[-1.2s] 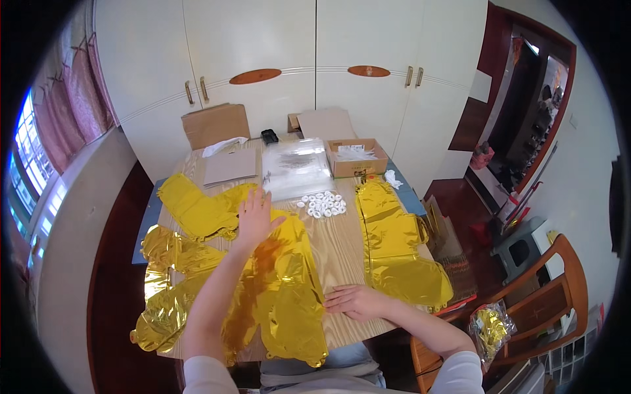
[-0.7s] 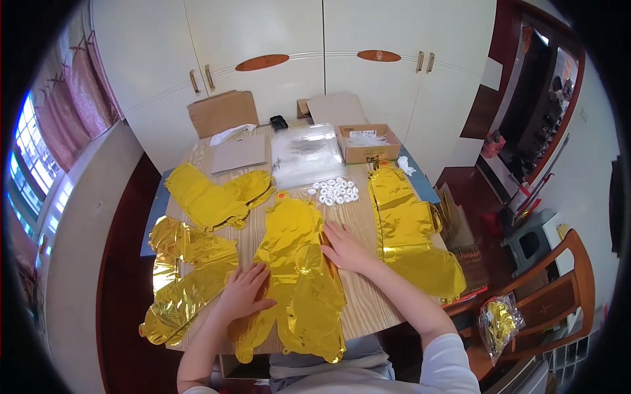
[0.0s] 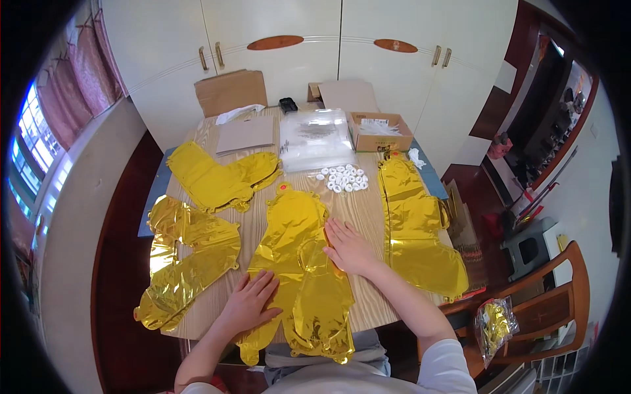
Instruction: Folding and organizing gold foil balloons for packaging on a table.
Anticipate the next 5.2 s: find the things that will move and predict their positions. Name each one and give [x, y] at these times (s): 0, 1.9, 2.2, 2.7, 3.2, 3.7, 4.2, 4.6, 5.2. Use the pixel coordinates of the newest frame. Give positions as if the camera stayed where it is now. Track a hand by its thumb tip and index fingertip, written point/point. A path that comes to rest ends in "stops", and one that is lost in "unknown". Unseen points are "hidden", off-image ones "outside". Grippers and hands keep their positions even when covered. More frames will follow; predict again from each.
left hand: [279, 311]/[275, 279] [323, 349]/[327, 338] [325, 353]/[325, 340] [326, 352]/[318, 333] [323, 354]/[322, 339] [330, 356]/[331, 351] [332, 354]/[332, 348] [335, 363]/[337, 349] [242, 353]/[240, 344]
right hand: [326, 248]/[329, 223] [324, 258]/[329, 228] [322, 267]/[327, 237] [320, 274]/[328, 241] [317, 281]/[327, 241] [316, 281]/[326, 242] [316, 282]/[326, 242] [316, 282]/[326, 243] [316, 285]/[321, 246]

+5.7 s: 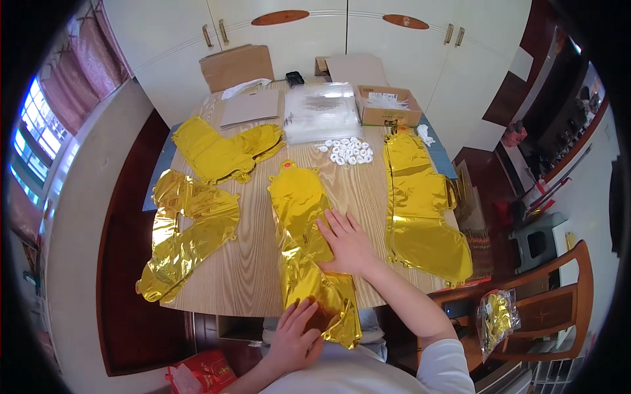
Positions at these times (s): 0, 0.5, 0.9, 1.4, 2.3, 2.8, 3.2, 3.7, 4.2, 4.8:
left hand: [319, 338]/[316, 335] [304, 285]/[293, 247] [320, 296]/[314, 254] [320, 298]/[306, 252] [290, 269]/[278, 225] [291, 268]/[281, 224] [287, 259]/[272, 211] [286, 262]/[272, 208] unknown
right hand: [319, 265]/[321, 219] [321, 261]/[320, 221] [320, 253]/[320, 221] [317, 281]/[318, 246] [317, 286]/[308, 266] [317, 286]/[311, 267] [317, 287]/[312, 267] [304, 296]/[291, 277] [310, 315]/[291, 309] [310, 320]/[291, 314]

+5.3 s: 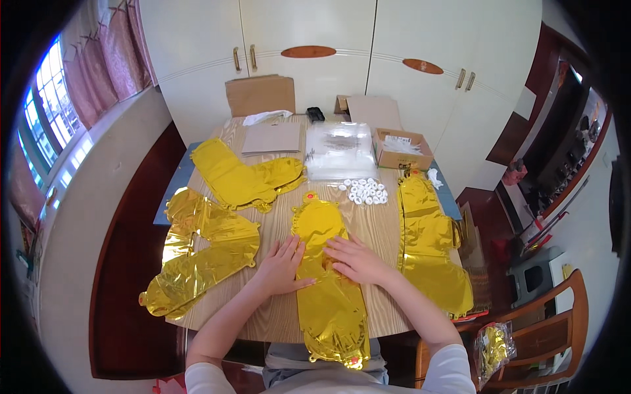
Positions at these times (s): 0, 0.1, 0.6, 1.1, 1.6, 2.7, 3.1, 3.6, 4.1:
left hand: [313, 281]/[300, 242] [314, 274]/[302, 235] [315, 271]/[301, 232] [318, 270]/[302, 231] [318, 270]/[302, 230] [310, 275]/[297, 230] [306, 272]/[295, 222] stops
right hand: [334, 266]/[326, 248] [336, 258]/[329, 241] [335, 257]/[328, 242] [334, 260]/[327, 243] [332, 297]/[320, 283] [334, 311]/[325, 302] [336, 310]/[325, 303] [316, 304]/[300, 293] [320, 328]/[302, 321]

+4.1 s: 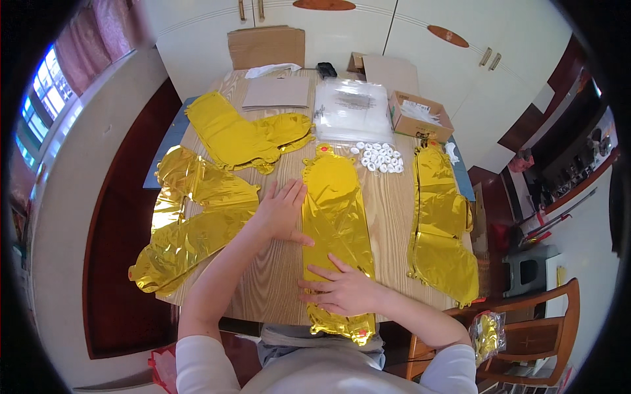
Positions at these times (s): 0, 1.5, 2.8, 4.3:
left hand: [310, 246]/[300, 186] [325, 269]/[325, 227] [287, 190]/[279, 164] [304, 110]/[295, 105]
right hand: [321, 307]/[303, 299] [373, 329]/[367, 328] [381, 331]/[393, 311] [391, 308]/[400, 296]

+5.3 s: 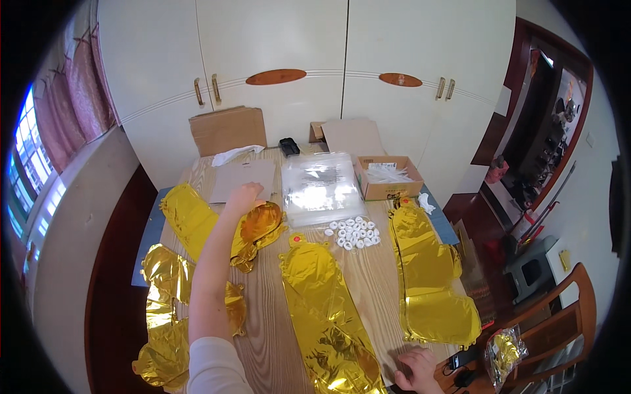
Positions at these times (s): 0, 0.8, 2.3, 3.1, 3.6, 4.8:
grey cardboard backing sheet: [244, 180] [242, 182] [320, 304] [319, 304] hidden [321, 308]
left hand: [263, 201]/[262, 189] [257, 182]/[252, 186] [298, 325]/[312, 311] [307, 338]/[324, 327] unknown
right hand: [392, 370]/[400, 359] [394, 371]/[400, 359] [352, 302]/[352, 280] [341, 315]/[334, 300] [362, 344]/[359, 333] [373, 333]/[355, 327]

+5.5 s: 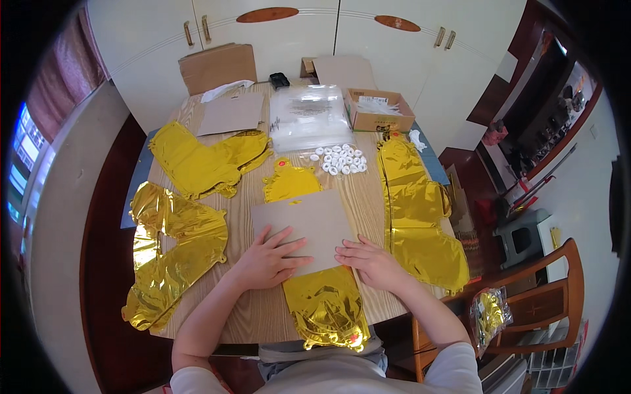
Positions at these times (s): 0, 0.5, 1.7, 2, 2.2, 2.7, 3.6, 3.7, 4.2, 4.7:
gold foil balloon with red valves: [314, 262] [314, 262] [314, 262] [314, 262] [314, 262] [316, 264] [304, 234] [304, 234] [305, 255] [306, 286]
grey cardboard backing sheet: [302, 232] [302, 232] [302, 232] [302, 232] [302, 232] [302, 232] [300, 232] [300, 232] [307, 254] [308, 288]
left hand: [292, 271]/[310, 261] [292, 272]/[310, 261] [294, 272]/[310, 263] [292, 272]/[310, 262] [292, 272]/[310, 262] [293, 272]/[310, 262] [290, 265]/[303, 244] [290, 266]/[303, 245] [292, 288]/[305, 267] [294, 344]/[294, 310]

